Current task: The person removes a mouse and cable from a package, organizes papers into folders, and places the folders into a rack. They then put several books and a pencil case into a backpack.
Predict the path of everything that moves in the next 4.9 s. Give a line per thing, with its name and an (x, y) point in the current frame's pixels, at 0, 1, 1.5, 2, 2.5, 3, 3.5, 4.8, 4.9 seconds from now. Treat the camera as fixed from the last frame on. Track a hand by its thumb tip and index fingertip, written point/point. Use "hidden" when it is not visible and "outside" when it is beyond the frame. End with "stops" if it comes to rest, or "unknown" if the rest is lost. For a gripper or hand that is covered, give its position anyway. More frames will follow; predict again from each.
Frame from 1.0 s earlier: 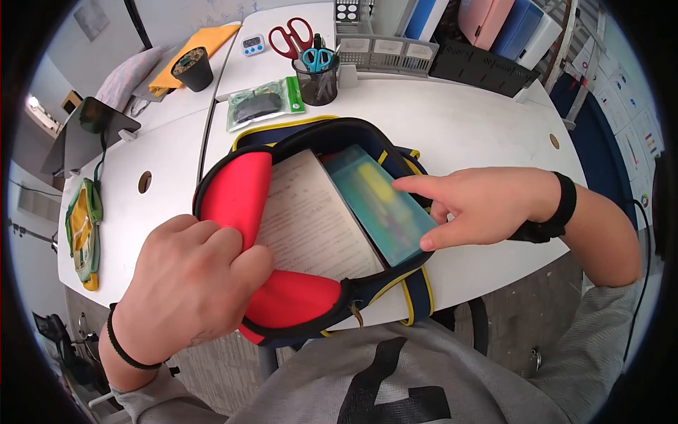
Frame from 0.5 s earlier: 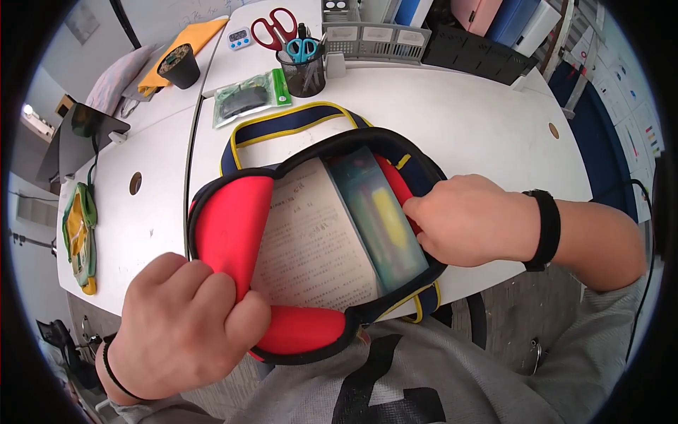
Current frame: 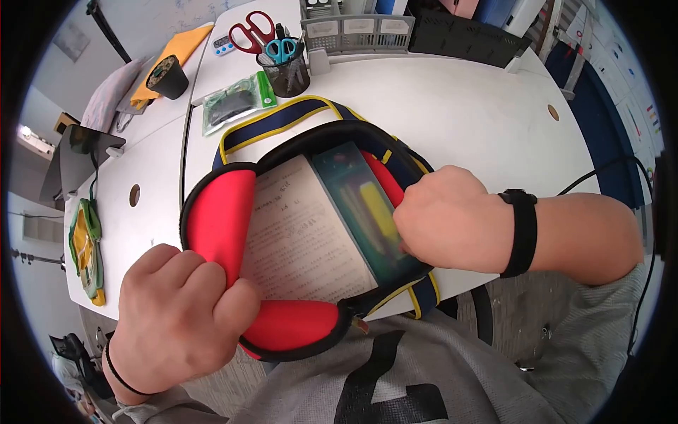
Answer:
red and navy backpack with yellow trim: (307, 233) (331, 240) (326, 253) (315, 253) (276, 260) (239, 258) (214, 261) (131, 203) (129, 194)
left hand: (222, 314)/(223, 304) (371, 288)/(405, 239) (324, 340)/(304, 324) (320, 332)/(301, 331) (196, 300)/(175, 294) (315, 343)/(296, 332) (211, 359)/(202, 361) (117, 83)/(113, 89) (108, 99)/(105, 97)
right hand: (413, 245)/(438, 231) (415, 350)/(413, 317) (359, 333)/(383, 326) (374, 320)/(377, 316) (409, 319)/(401, 309) (345, 339)/(363, 327) (326, 299)/(345, 283) (108, 273)/(113, 272) (100, 275)/(114, 282)

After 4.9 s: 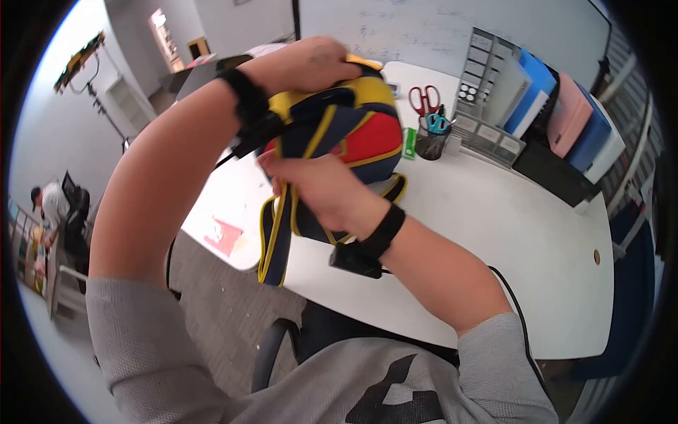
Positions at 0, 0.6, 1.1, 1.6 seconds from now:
red and navy backpack with yellow trim: (334, 138) (279, 170) (303, 139) (297, 114)
left hand: (359, 79)/(343, 71) (208, 255)/(213, 176) (354, 226)/(352, 214) (312, 201)/(318, 194)
right hand: (266, 160)/(265, 175) (204, 46)/(196, 70) outside/(289, 8) (269, 9)/(267, 19)

